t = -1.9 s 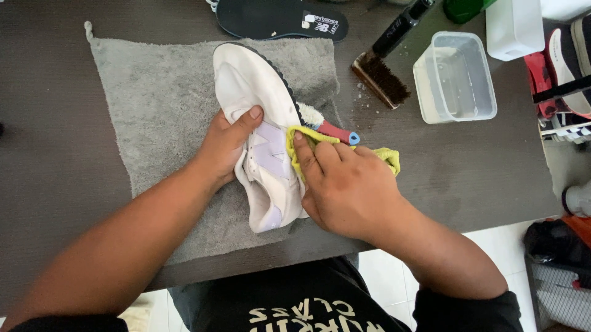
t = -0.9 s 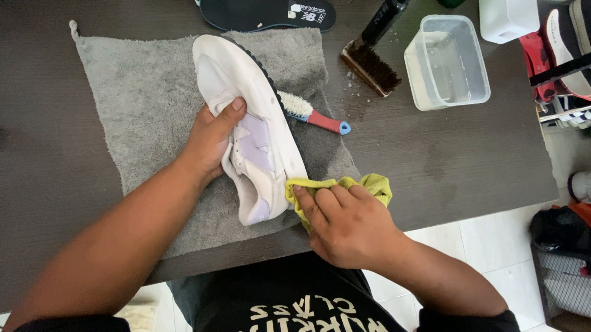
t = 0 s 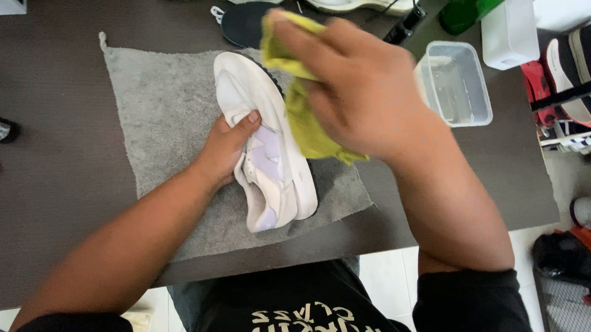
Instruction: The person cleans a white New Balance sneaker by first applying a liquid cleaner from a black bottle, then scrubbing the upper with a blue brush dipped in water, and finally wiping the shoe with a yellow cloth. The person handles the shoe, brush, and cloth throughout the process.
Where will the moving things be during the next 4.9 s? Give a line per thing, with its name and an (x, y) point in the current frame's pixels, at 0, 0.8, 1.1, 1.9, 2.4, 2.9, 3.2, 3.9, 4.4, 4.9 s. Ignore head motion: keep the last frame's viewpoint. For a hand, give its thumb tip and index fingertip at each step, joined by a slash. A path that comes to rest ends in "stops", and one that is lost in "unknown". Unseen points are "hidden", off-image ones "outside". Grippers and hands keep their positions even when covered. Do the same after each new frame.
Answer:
white and lilac sneaker: (266, 143) (268, 141) (269, 141) (268, 142) (268, 152) (272, 144) (273, 145) (261, 141) (248, 144) (246, 145)
yellow cloth: (305, 97) (310, 151) (326, 184) (319, 112) (279, 105) (319, 200) (340, 218) (446, 178) (449, 176) (433, 159)
left hand: (257, 116)/(263, 106) (263, 117)/(268, 108) (263, 117)/(265, 106) (262, 119)/(268, 108) (266, 123)/(270, 107) (274, 117)/(270, 109) (263, 119)/(267, 111) (246, 112)/(257, 103) (236, 112)/(248, 100) (232, 115)/(246, 101)
right hand: (314, 84)/(284, 23) (314, 181)/(297, 142) (326, 215)/(308, 180) (339, 124)/(319, 79) (281, 119)/(262, 71) (328, 204)/(307, 166) (344, 241)/(326, 213) (441, 191)/(442, 169) (434, 180)/(451, 156) (407, 177)/(432, 144)

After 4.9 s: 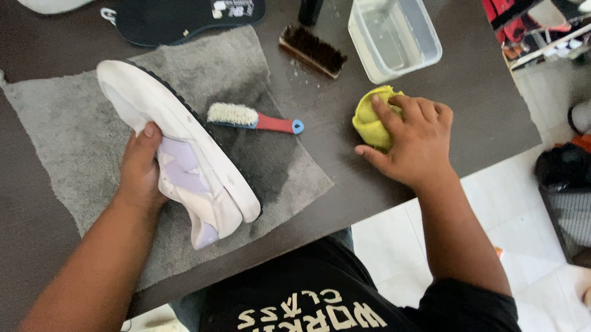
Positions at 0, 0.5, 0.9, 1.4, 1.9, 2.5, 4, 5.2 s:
white and lilac sneaker: (182, 153) (172, 159) (187, 180) (207, 189) (216, 194) (201, 180) (206, 167) (203, 170)
yellow cloth: (379, 118) (395, 116) stops
blue and red brush with white bristles: (255, 121) (255, 121) (274, 101) (300, 116) (291, 103) outside (392, 31) (410, 3)
left hand: (152, 127)/(168, 106) (152, 119)/(174, 108) (193, 147)/(201, 124) (241, 153)/(253, 126) (262, 152)/(255, 97) (226, 136)/(245, 86) (222, 132)/(246, 89) (221, 133)/(244, 88)
right hand: (357, 144)/(375, 101) (278, 136)/(275, 117) (292, 116)/(290, 104) (275, 122)/(272, 105) (273, 113)/(273, 100) (429, 6)/outside (390, 40)/(406, 45) (402, 20)/(418, 32)

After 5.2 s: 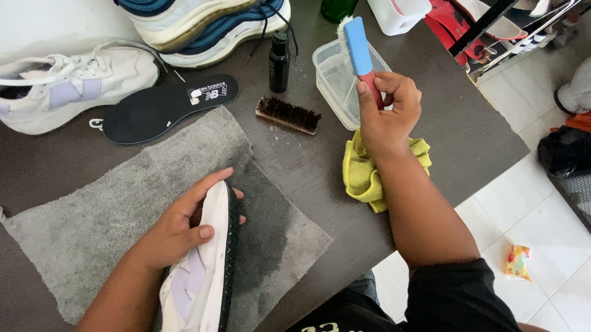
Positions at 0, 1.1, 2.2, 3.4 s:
right hand: (362, 83)/(379, 91) (367, 79)/(384, 86) (371, 78)/(403, 53) (368, 79)/(382, 70)

